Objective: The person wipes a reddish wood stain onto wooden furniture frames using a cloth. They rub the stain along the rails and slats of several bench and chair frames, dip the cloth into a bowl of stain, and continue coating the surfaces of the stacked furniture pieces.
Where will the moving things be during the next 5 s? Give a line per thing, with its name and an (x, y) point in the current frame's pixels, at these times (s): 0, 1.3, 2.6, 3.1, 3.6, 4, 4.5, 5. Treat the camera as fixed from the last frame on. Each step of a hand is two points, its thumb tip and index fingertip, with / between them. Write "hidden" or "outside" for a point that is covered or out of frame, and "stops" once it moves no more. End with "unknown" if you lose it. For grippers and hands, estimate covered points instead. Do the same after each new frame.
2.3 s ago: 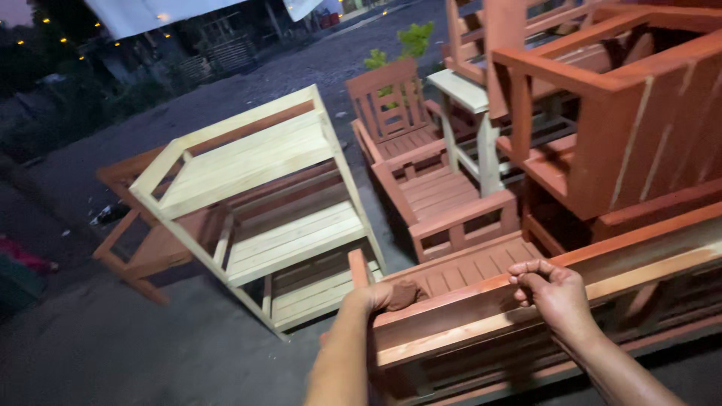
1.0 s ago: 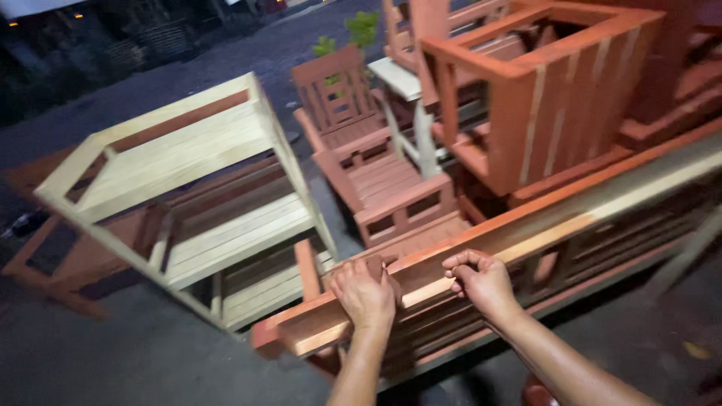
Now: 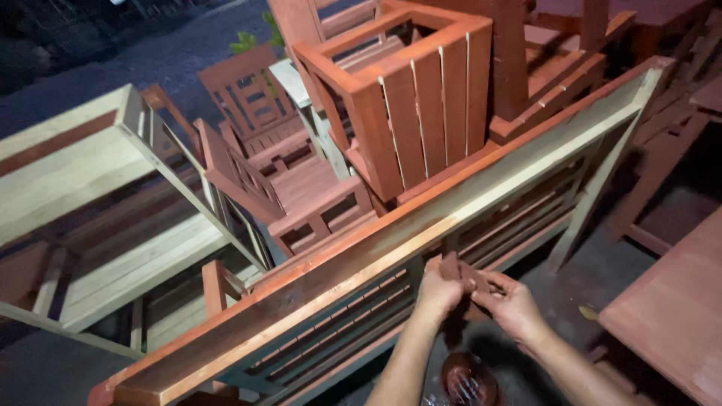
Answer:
brown stain-soaked cloth: (463, 279) (468, 298) (442, 316) (436, 322) (436, 326) (453, 332) (466, 350) (466, 343)
left hand: (471, 270)/(464, 267) (476, 271)/(454, 271) (451, 297)/(444, 297) (448, 292)/(441, 300) (441, 294)/(432, 300) (465, 306)/(457, 309) (468, 321)/(450, 324) (472, 337)/(457, 334)
right hand: (471, 289)/(468, 270) (482, 275)/(478, 276) (478, 267)/(476, 270) (469, 272)/(467, 274) (470, 281)/(470, 284) (500, 284)/(496, 285) (461, 322)/(453, 309) (474, 366)/(451, 328)

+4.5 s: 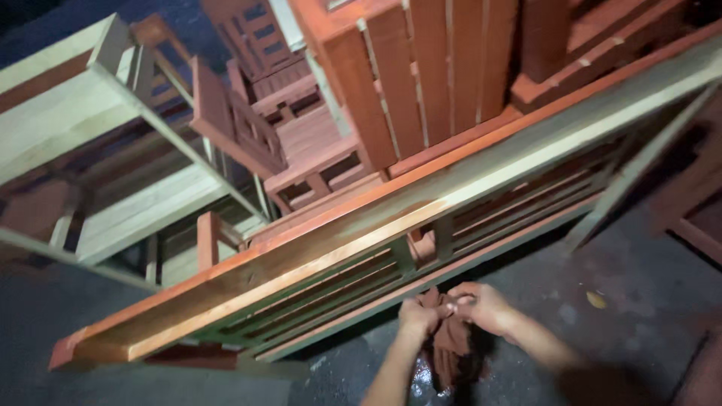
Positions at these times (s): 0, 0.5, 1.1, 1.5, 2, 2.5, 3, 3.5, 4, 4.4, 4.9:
brown stain-soaked cloth: (448, 333) (451, 324) (459, 336) (441, 340) (442, 355) (444, 383) (438, 345) (474, 297) (505, 297) (520, 291) (631, 296)
round metal stain bowl: (460, 367) (460, 367) (457, 351) (456, 345) (446, 344) (453, 364) (469, 343) (541, 297) (589, 284) (614, 278) outside
left hand: (455, 304)/(437, 303) (458, 318)/(444, 312) (466, 336)/(445, 329) (443, 337)/(430, 335) (445, 345)/(438, 339) (428, 381)/(435, 362) (408, 336)/(409, 308) (457, 288)/(454, 261) (489, 288)/(485, 257) (503, 281)/(500, 252) (615, 286)/(617, 253)
right hand: (446, 306)/(440, 290) (453, 350)/(436, 308) (458, 351)/(448, 324) (459, 358)/(460, 361) (446, 366)/(445, 362) (465, 357)/(460, 348) (504, 364)/(497, 328) (563, 330)/(563, 293) (611, 320)/(626, 282) (642, 321)/(655, 277) outside

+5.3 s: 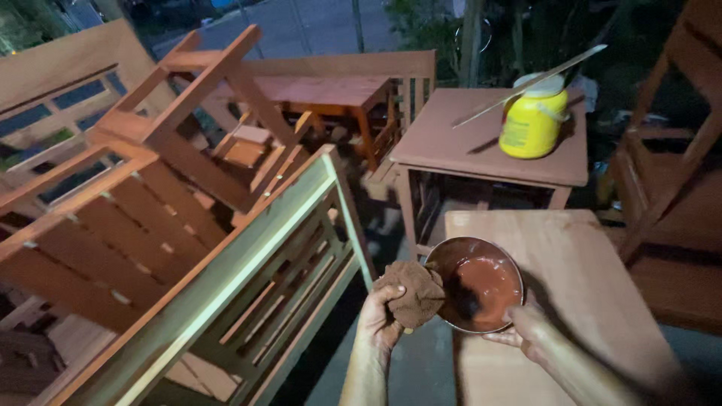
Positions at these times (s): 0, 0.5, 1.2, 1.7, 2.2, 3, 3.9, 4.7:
brown stain-soaked cloth: (412, 294) (417, 277) (412, 268) (393, 273) (386, 278) (413, 273) (486, 267) (489, 286)
round metal stain bowl: (475, 284) (481, 252) (449, 253) (447, 252) (444, 264) (485, 280) (505, 280) (505, 280)
left hand: (401, 289)/(404, 266) (408, 276)/(402, 253) (401, 267)/(395, 244) (384, 272)/(376, 247) (375, 278)/(367, 254) (404, 273)/(403, 249) (470, 240)/(463, 229) (414, 262)/(416, 266)
right hand: (503, 315)/(512, 288) (501, 280)/(507, 259) (470, 280)/(489, 259) (459, 277)/(457, 268) (466, 284)/(476, 266) (490, 294)/(478, 291) (495, 262)/(497, 256) (469, 289)/(459, 276)

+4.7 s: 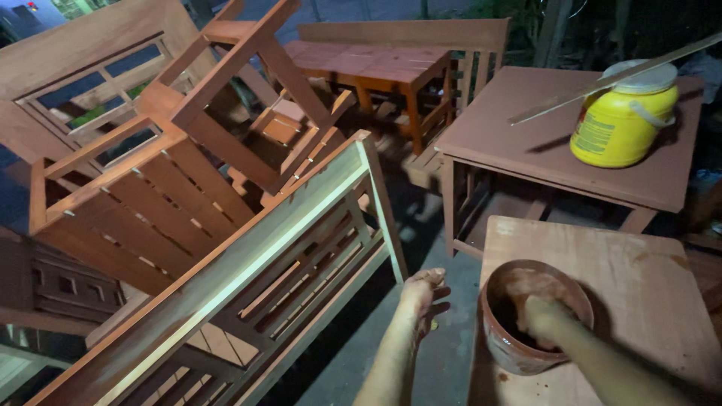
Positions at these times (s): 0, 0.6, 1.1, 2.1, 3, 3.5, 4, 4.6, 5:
brown stain-soaked cloth: (523, 310) (555, 279) (527, 311) (544, 276) (553, 296) (546, 304) (549, 305) (539, 303) (537, 303)
left hand: (441, 271)/(443, 275) (455, 259)/(457, 266) (448, 272)/(452, 272) (517, 270)/(504, 266) (539, 289)/(547, 271) (533, 261)/(511, 266) (542, 262)/(527, 266) (522, 264)/(508, 261) (520, 268)/(501, 262)
right hand: (500, 309)/(490, 292) (589, 231)/(576, 222) (529, 301)/(531, 295) (594, 240)/(578, 232) (560, 265)/(540, 268) (552, 267)/(529, 277) (552, 259)/(528, 274) (532, 258)/(528, 258) (536, 262)/(532, 262)

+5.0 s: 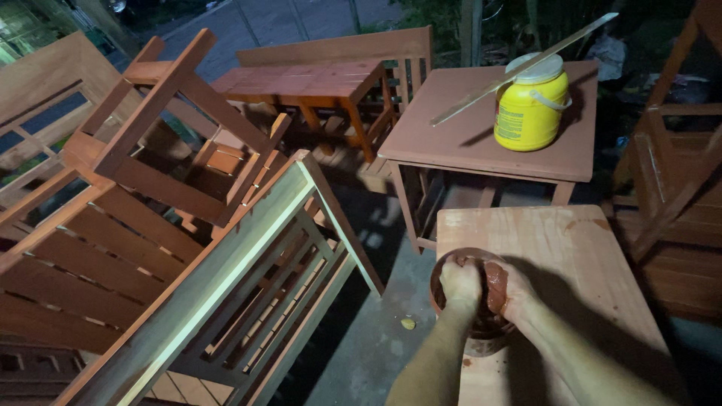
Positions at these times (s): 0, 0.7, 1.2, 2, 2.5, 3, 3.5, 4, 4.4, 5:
brown stain-soaked cloth: (492, 288) (489, 287) (493, 291) (493, 289) (487, 295) (489, 294) (489, 268) (488, 250) (461, 246) (359, 286)
left hand: (472, 257)/(456, 254) (473, 259)/(462, 261) (464, 265)/(464, 268) (492, 283)/(497, 283) (496, 290)/(501, 287) (493, 283)/(498, 276) (477, 273)/(468, 240) (468, 242)/(454, 244) (416, 210)/(428, 213) (345, 229)/(352, 222)
right hand: (484, 249)/(480, 250) (477, 245)/(472, 252) (474, 252)/(483, 257) (477, 283)/(475, 271) (476, 294)/(480, 280) (476, 256)/(489, 267) (495, 256)/(493, 231) (513, 205)/(479, 215) (480, 216)/(463, 218) (381, 249)/(347, 207)

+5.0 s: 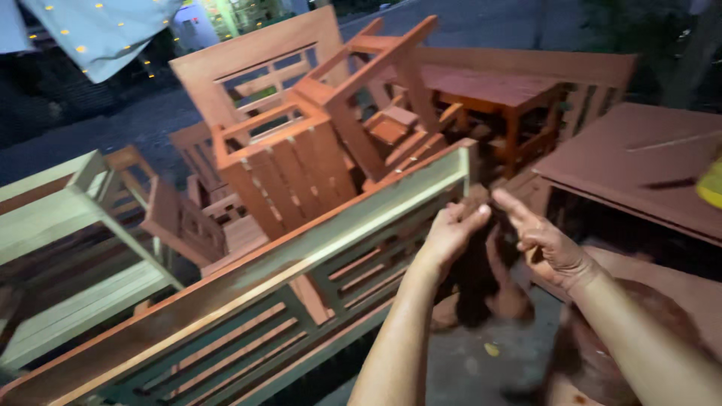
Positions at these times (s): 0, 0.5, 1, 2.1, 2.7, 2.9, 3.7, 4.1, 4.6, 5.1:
brown stain-soaked cloth: (479, 265) (390, 295) (386, 275) (438, 227) (427, 231) (399, 242) (382, 249) (415, 228) (460, 210) (458, 212)
left hand: (487, 210)/(492, 209) (392, 240)/(400, 241) (388, 296)/(390, 280) (435, 224)/(438, 220) (423, 235)/(429, 229) (395, 246)/(398, 236) (376, 246)/(380, 240) (416, 212)/(417, 211) (451, 220)/(460, 209) (454, 228)/(462, 218)
right hand: (517, 238)/(494, 193) (393, 260)/(396, 272) (412, 212)/(401, 212) (436, 175)/(454, 180) (424, 178)/(445, 185) (398, 194)/(413, 216) (377, 202)/(377, 212) (408, 184)/(406, 189) (456, 169)/(457, 171) (465, 168)/(474, 174)

